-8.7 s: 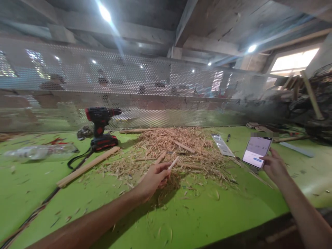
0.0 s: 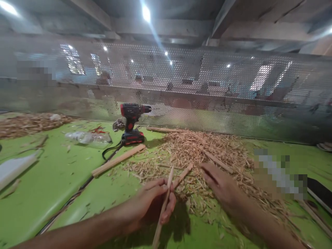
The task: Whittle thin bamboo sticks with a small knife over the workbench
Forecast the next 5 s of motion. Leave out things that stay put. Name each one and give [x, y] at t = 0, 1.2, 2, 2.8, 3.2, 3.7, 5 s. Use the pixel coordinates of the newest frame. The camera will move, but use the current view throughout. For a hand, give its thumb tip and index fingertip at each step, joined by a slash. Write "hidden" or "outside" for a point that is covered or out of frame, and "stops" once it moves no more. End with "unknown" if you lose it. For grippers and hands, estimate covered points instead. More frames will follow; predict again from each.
thin tapered bamboo stick: [164, 204] [166, 206] [166, 206] [164, 206] [172, 210] [163, 201] [168, 204]
small carving knife: hidden [215, 165] hidden [184, 183] [207, 159] [185, 185] [214, 161]
left hand: [170, 185]/[171, 191] [172, 187]/[174, 193] [172, 189]/[175, 196] [174, 190]/[172, 200] [178, 200]/[176, 211] [172, 186]/[174, 193] [174, 195]/[175, 206]

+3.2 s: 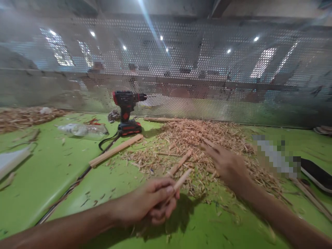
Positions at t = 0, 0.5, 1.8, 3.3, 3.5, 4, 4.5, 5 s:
thin tapered bamboo stick: [171, 194] [163, 186] [167, 188] [170, 191] [164, 185] stops
small carving knife: [206, 145] [184, 170] [213, 147] [214, 143] [213, 147] [184, 171] [186, 168] [213, 146]
left hand: [177, 184]/[176, 194] [171, 171]/[174, 178] [173, 180]/[175, 190] [173, 181]/[176, 189] [170, 175]/[173, 180] [171, 173]/[171, 182] stops
right hand: [214, 154]/[200, 146] [195, 175]/[182, 164] [213, 151]/[204, 145] [218, 148]/[208, 143] [215, 151]/[205, 143] [194, 175]/[187, 166] [195, 173]/[188, 165] [213, 151]/[204, 143]

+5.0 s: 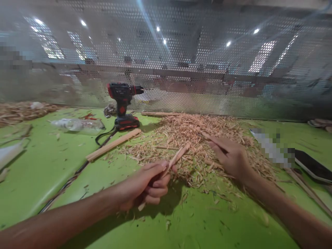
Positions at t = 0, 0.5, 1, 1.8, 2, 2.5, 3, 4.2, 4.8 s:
thin tapered bamboo stick: [162, 176] [162, 176] [164, 176] [166, 174] [165, 175] [167, 176] [167, 174] [165, 171] [164, 169]
small carving knife: [212, 138] [182, 162] [185, 160] [184, 162] [183, 161] [195, 149] [184, 163] [187, 157] [182, 155]
left hand: [169, 164]/[171, 174] [170, 165]/[171, 175] [172, 165]/[168, 176] [170, 165]/[171, 175] [171, 167]/[172, 174] [173, 173]/[174, 181] [171, 170]/[173, 172] [172, 166]/[172, 170] [172, 164]/[171, 165]
right hand: [212, 143]/[203, 135] [192, 166]/[184, 159] [194, 164]/[186, 157] [192, 165]/[181, 159] [194, 164]/[186, 156] [204, 151]/[195, 148] [194, 164]/[184, 158] [196, 159]/[188, 156] [191, 158]/[180, 153]

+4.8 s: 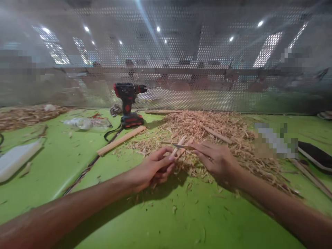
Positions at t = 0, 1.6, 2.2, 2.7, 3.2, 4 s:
thin tapered bamboo stick: [169, 160] [172, 161] [170, 161] [169, 159] [176, 163] [172, 161]
small carving knife: [186, 147] [211, 135] [192, 144] [184, 152] [215, 131] [193, 144]
left hand: [176, 155]/[176, 157] [178, 157]/[178, 163] [177, 157]/[178, 164] [175, 153]/[177, 161] [178, 159]/[179, 167] [178, 157]/[178, 165]
right hand: [195, 150]/[184, 146] [209, 137]/[202, 132] [201, 146]/[193, 140] [195, 156]/[186, 148] [213, 134]/[206, 131] [201, 147]/[194, 142]

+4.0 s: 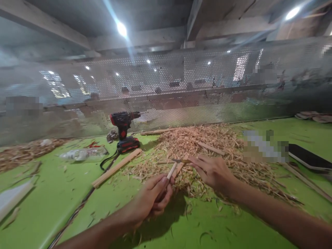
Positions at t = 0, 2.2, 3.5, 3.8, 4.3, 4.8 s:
thin tapered bamboo stick: [166, 183] [166, 179] [164, 175] [166, 180] stops
small carving knife: [185, 161] [198, 150] [217, 137] [186, 157] [186, 159] [214, 140]
left hand: [172, 177]/[173, 185] [171, 177]/[172, 181] [168, 175]/[168, 179] [171, 175]/[175, 183] [173, 177]/[170, 189] [172, 181]/[169, 192]
right hand: [193, 163]/[186, 159] [200, 152]/[191, 145] [211, 139]/[208, 141] [194, 161]/[185, 157] [194, 161]/[187, 158] [209, 142]/[205, 145]

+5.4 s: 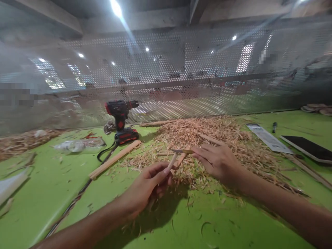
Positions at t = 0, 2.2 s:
thin tapered bamboo stick: [167, 173] [176, 175]
left hand: [173, 168]/[173, 174] [178, 172]/[180, 180]

